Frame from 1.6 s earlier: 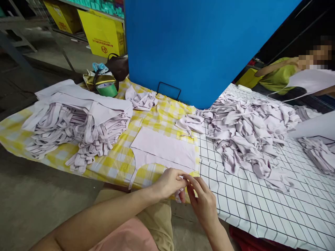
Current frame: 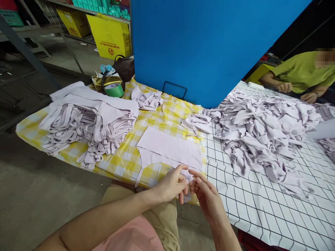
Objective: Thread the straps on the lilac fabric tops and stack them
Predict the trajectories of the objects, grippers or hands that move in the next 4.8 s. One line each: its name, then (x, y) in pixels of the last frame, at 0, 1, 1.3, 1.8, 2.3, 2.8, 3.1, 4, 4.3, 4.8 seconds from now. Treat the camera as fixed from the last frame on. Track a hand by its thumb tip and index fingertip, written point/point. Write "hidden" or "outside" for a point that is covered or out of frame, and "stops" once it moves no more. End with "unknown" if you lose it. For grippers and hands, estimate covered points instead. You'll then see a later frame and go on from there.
lilac strappy fabric top: (170, 150) (170, 150) (170, 150) (171, 146) (169, 142) (169, 142) (168, 142) (171, 146) (172, 151) (173, 152)
left hand: (190, 182)/(191, 170) (187, 179)/(190, 184) (189, 180)/(189, 186) (182, 164)/(182, 165) (182, 159)/(182, 159) (183, 160)/(182, 160) (181, 158)/(182, 160) (177, 167)/(182, 162) (157, 159)/(165, 148) (146, 159)/(152, 148)
right hand: (197, 178)/(188, 172) (195, 182)/(188, 177) (189, 182)/(186, 178) (193, 173)/(190, 173) (189, 163)/(187, 164) (189, 160)/(185, 160) (187, 158)/(183, 159) (191, 196)/(192, 190) (186, 220)/(186, 212) (129, 204)/(126, 214)

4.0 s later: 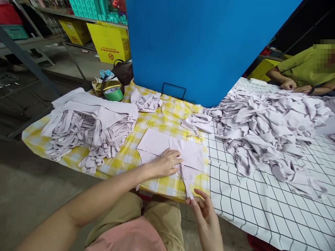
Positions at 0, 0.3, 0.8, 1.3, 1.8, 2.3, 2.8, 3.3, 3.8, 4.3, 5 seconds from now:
lilac strappy fabric top: (172, 147) (172, 153) (173, 154) (169, 154) (167, 152) (168, 151) (168, 150) (169, 147) (172, 145) stops
left hand: (178, 168)/(183, 163) (157, 161)/(166, 149) (147, 162)/(153, 150) (147, 162)/(153, 150) (150, 170)/(153, 171) (147, 167)/(145, 172) (147, 165)/(147, 168) (154, 158)/(155, 158) (157, 152)/(158, 153) stops
right hand: (193, 199)/(194, 192) (189, 223)/(189, 214) (130, 208)/(128, 217) (143, 232)/(131, 223) (152, 170)/(153, 185) (151, 171)/(151, 182) (150, 167)/(150, 164) (159, 158)/(155, 161) (162, 151)/(159, 154) (165, 150)/(162, 153) (160, 148)/(158, 151)

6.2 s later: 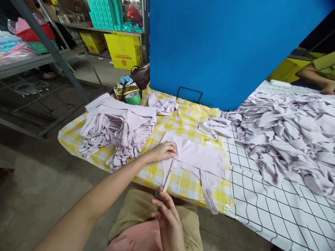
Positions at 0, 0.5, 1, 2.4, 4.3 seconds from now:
lilac strappy fabric top: (193, 156) (194, 156) (192, 152) (194, 145) (121, 109)
left hand: (175, 156)/(176, 157) (183, 161)/(188, 158) (201, 173)/(208, 167) (161, 131)/(160, 131) (159, 141)/(162, 130)
right hand: (164, 204)/(162, 193) (203, 216)/(209, 205) (217, 220)/(218, 213) (235, 151)/(240, 154) (266, 147)/(261, 139)

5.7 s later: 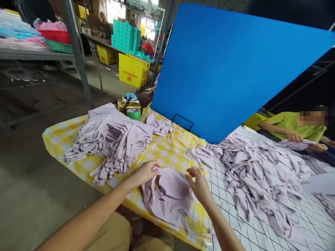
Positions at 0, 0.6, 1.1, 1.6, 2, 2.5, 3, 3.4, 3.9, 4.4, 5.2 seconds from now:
lilac strappy fabric top: (169, 195) (164, 194) (165, 188) (172, 198) (169, 193) (163, 184) (193, 173) (199, 175) (195, 160) (181, 172) (161, 172)
left hand: (160, 172)/(162, 170) (141, 177)/(150, 169) (142, 178)/(154, 175) (164, 181)/(161, 187) (152, 163)/(159, 165) (144, 161)/(151, 161) (187, 186)/(179, 176) (173, 164)/(172, 170) (178, 181)/(171, 179) (157, 158)/(164, 160) (155, 154)/(170, 161)
right hand: (186, 174)/(185, 173) (178, 175)/(179, 179) (164, 196)/(163, 193) (197, 183)/(196, 183) (205, 178)/(204, 177) (172, 188)/(168, 191) (201, 160)/(204, 179) (234, 152)/(223, 155) (218, 157)/(213, 153) (225, 160)/(229, 161) (171, 183)/(170, 186)

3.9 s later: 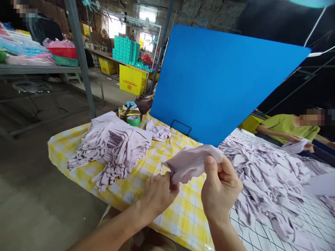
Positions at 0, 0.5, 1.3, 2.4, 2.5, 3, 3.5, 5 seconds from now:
lilac strappy fabric top: (191, 162) (178, 174) (160, 175) (156, 175) (158, 175) (165, 186) (159, 181) (201, 225)
left hand: (176, 184)/(170, 183) (155, 162)/(162, 163) (154, 158)/(169, 164) (148, 156)/(161, 158) (149, 159)/(163, 162) (152, 164)/(160, 164) (146, 155)/(153, 157) (157, 170)/(156, 161)
right hand: (209, 157)/(205, 155) (218, 161)/(223, 163) (169, 185)/(169, 189) (164, 244)/(159, 235) (182, 193)/(177, 187) (190, 171)/(186, 182) (182, 182)/(178, 189) outside/(259, 237)

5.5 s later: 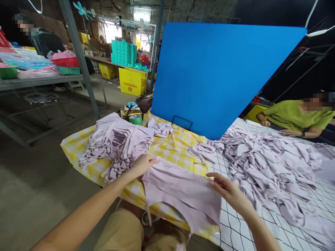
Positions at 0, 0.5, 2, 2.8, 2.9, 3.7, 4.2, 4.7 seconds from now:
lilac strappy fabric top: (181, 193) (179, 189) (178, 172) (180, 172) (180, 173) (179, 175) stops
left hand: (156, 160)/(154, 166) (160, 163)/(160, 159) (155, 196)/(159, 197) (151, 193)/(152, 190) (151, 194)/(150, 194) (159, 182)/(163, 169) (156, 168)/(157, 162) (169, 178)/(173, 171)
right hand: (210, 183)/(207, 178) (203, 181)/(201, 179) (205, 187)/(206, 193) (208, 186)/(208, 183) (207, 186)/(207, 183) (205, 192)/(201, 195) (184, 233)/(179, 245) outside

